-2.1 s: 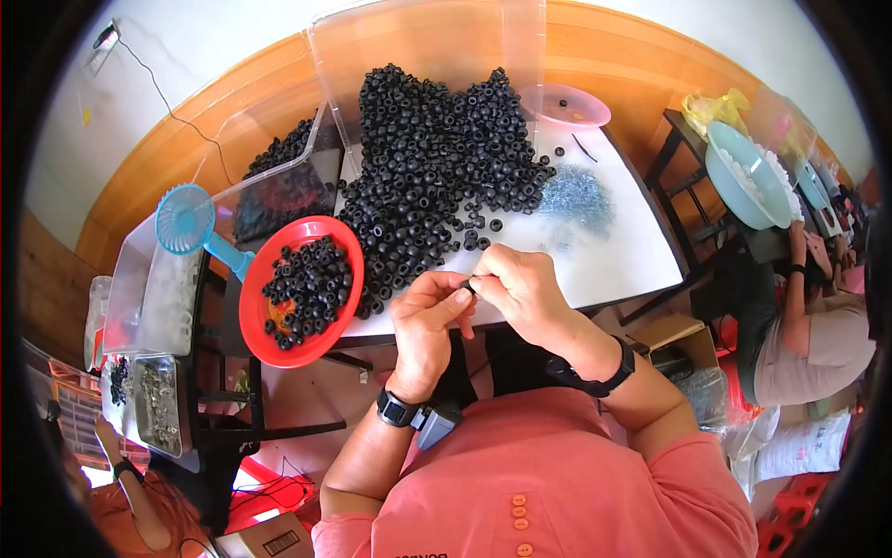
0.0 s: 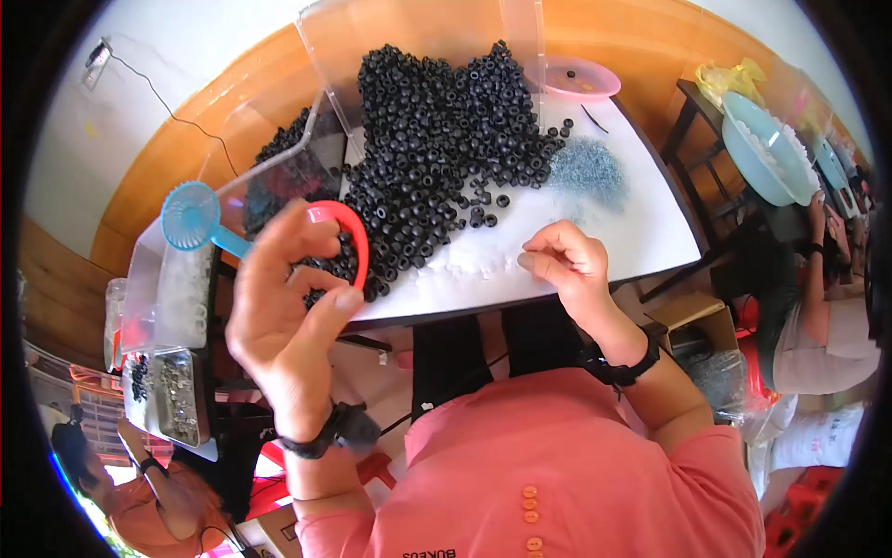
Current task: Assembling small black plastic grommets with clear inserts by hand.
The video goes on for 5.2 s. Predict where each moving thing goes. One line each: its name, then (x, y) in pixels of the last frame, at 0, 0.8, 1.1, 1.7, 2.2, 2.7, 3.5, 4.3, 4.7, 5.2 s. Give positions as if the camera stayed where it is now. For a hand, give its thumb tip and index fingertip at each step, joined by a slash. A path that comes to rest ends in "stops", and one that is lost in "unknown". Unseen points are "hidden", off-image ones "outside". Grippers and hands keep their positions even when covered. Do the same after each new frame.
tiny clear insert: hidden hidden hidden hidden (541, 234) (539, 238) (547, 234) (551, 224) (548, 223) (521, 233)
left hand: (358, 293)/(297, 208) (490, 441)/(263, 68) (512, 453)/(527, 88) (539, 227)/(548, 216) (534, 236)/(530, 234) (539, 253)/(538, 244) (536, 233)/(539, 241) (538, 226)/(532, 209) (518, 230)/(508, 214) (520, 234)/(510, 216)
right hand: (525, 262)/(533, 254) (514, 255)/(526, 246) (519, 274)/(532, 271) (587, 250)/(597, 251) (554, 233)/(561, 225) (544, 233)/(545, 222) (550, 225)/(553, 217) (558, 222)/(563, 212) (552, 223)/(555, 214) (530, 243)/(533, 233)

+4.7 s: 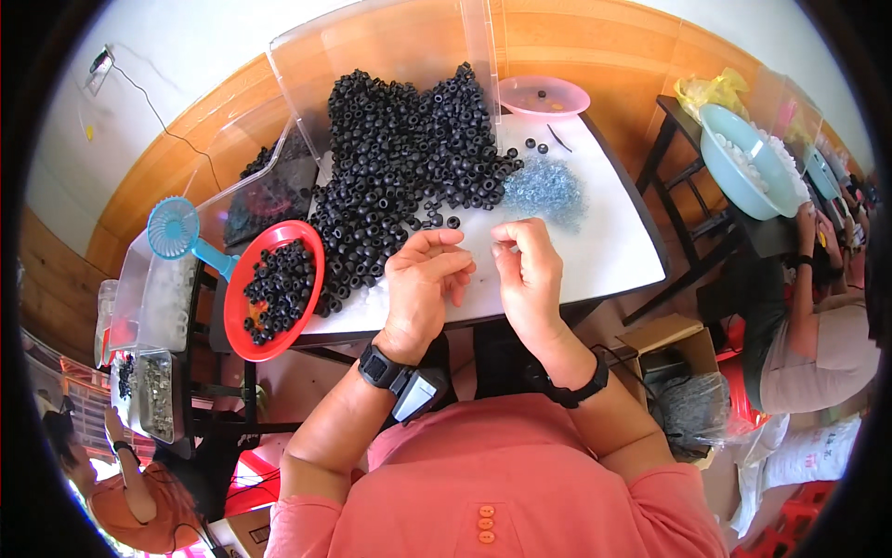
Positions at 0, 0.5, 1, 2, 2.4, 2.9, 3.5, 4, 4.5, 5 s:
black plastic grommet: hidden hidden hidden (449, 302) (447, 304) (427, 289) stops
tiny clear insert: (495, 246) (466, 256) (475, 261) hidden hidden hidden hidden hidden hidden hidden
left hand: (464, 252)/(457, 236) (465, 257)/(457, 238) (441, 222)/(453, 211) (449, 308)/(450, 297) (442, 303)/(448, 295) (421, 291)/(428, 285) (414, 287)/(424, 276) (417, 292)/(426, 279) stops
right hand: (500, 245)/(501, 236) (476, 265)/(478, 255) (481, 262)/(488, 256) (462, 301)/(461, 295) (456, 301)/(449, 291) (443, 281)/(434, 267) (441, 242)/(440, 234) (492, 258)/(491, 251) (488, 261)/(484, 256) (481, 267)/(472, 258)

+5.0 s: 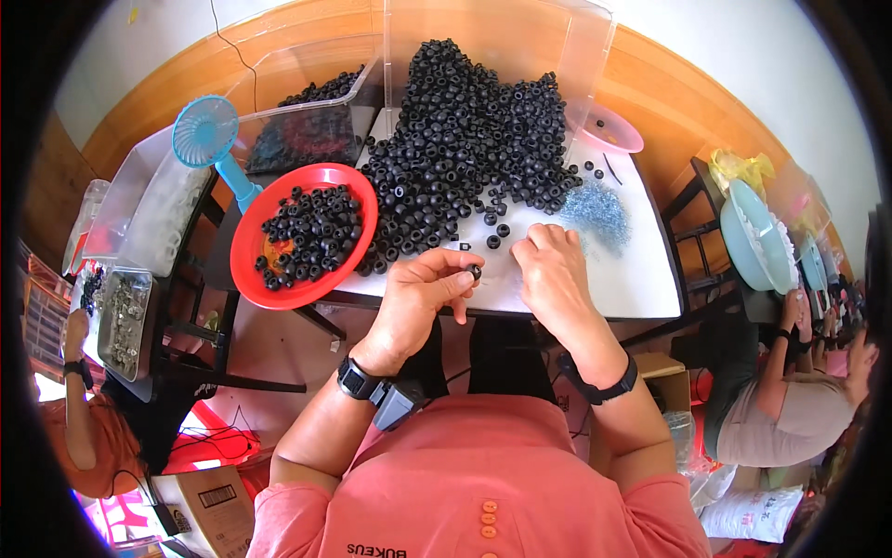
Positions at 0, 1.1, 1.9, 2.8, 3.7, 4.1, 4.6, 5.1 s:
black plastic grommet: (474, 272) (491, 259) (491, 260) (489, 264) (487, 269) (486, 272) (494, 271) (492, 292)
small black plastic plug: hidden (521, 250) (496, 252) (495, 258) hidden hidden hidden hidden
left hand: (466, 274)/(478, 262) (485, 260)/(490, 253) (483, 259)/(490, 254) (483, 267)/(488, 263) (478, 268)/(482, 264) (476, 269)/(481, 264) (484, 269)/(493, 266) (485, 286)/(489, 292)
right hand: (525, 265)/(520, 254) (520, 256)/(525, 247) (499, 254)/(499, 248) (497, 262)/(504, 264) (500, 266)/(502, 264) (498, 275)/(501, 267) (492, 280)/(506, 273) (481, 294)/(497, 292)

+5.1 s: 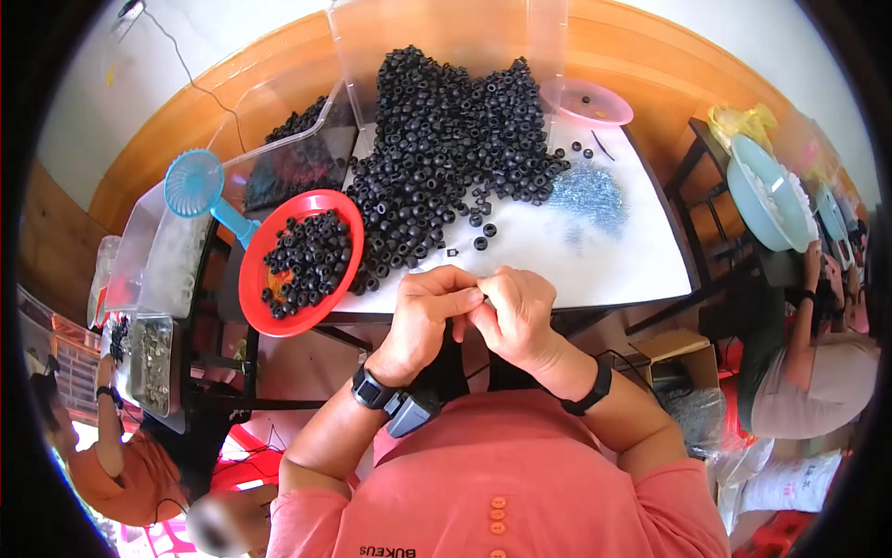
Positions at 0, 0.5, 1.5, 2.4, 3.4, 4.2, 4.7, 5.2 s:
left hand: (476, 290)/(482, 294) (400, 263)/(393, 234) (524, 261)/(529, 272) (468, 229)/(484, 210) (493, 251)/(501, 220) (505, 248)/(492, 190) (510, 249)/(507, 200) (502, 258)/(503, 208)
right hand: (474, 297)/(487, 295) (585, 249)/(591, 247) (545, 273)/(548, 262) (535, 277)/(543, 269) stops

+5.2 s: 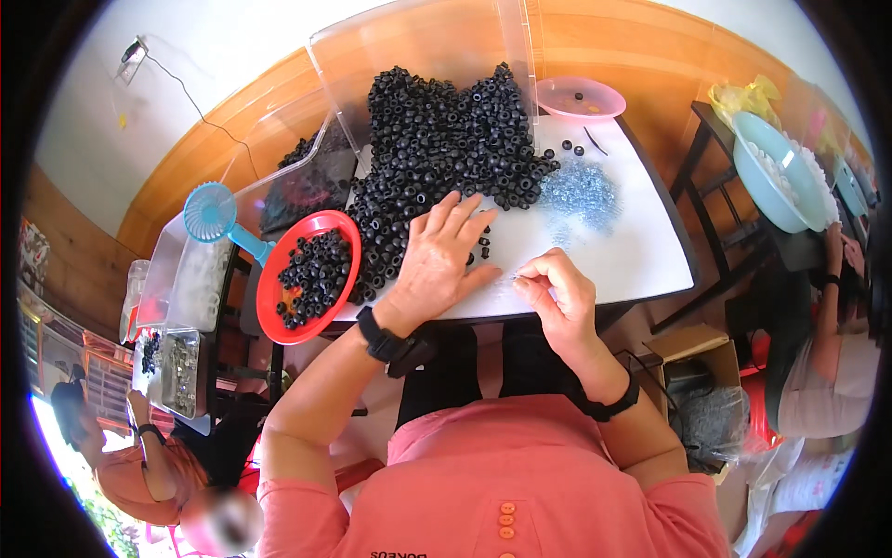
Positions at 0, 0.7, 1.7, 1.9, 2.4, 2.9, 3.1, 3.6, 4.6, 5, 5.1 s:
black plastic grommet: hidden hidden hidden hidden (462, 297) (457, 297) (457, 296) (465, 291) (458, 301) (444, 291) (447, 290)
left hand: (493, 263)/(490, 214) (449, 292)/(463, 264) (449, 275)/(457, 259) (451, 273)/(454, 259) (455, 309)/(462, 288) (452, 305)/(456, 289) (456, 304)/(458, 287) (465, 298)/(463, 285) (458, 306)/(465, 292) (437, 295)/(447, 281) (440, 295)/(449, 280)
right hand: (519, 279)/(528, 275) (520, 280)/(527, 274) (522, 280)/(529, 274) (520, 282)/(527, 276) (517, 280)/(527, 275) (519, 281)/(528, 275) (519, 279)/(528, 275) (527, 280)/(532, 277) (466, 301)/(467, 294) (490, 260)/(488, 253) (487, 267)/(482, 262)

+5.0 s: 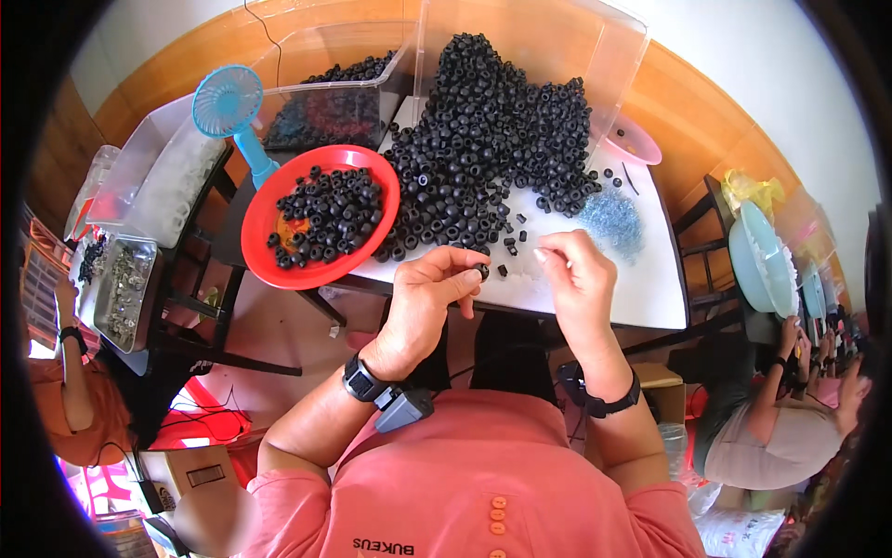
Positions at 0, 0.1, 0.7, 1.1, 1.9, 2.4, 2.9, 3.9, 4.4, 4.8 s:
black plastic grommet: (481, 272) (484, 271) (483, 270) (477, 263) (503, 256) (504, 262) (503, 264) (509, 275) (509, 279) (510, 282)
small black plastic plug: (502, 271) (502, 271) hidden hidden hidden (520, 253) (511, 255) (517, 271) (517, 275) hidden
left hand: (474, 274)/(485, 262) (476, 275)/(487, 262) (477, 272)/(488, 260) (472, 266)/(483, 255) (494, 258)/(503, 249) (497, 262)/(503, 253) (500, 265)/(504, 256) (500, 277)/(504, 270) (502, 281)/(505, 273) (504, 283)/(506, 277)
right hand: (537, 255)/(540, 248) (526, 260)/(526, 254) (515, 272)/(512, 269) (509, 274)/(511, 271) (513, 281)/(514, 272) (525, 257)/(532, 252) (514, 254)/(521, 251) (524, 274)/(527, 268) (524, 284)/(527, 274) (521, 284)/(524, 276)

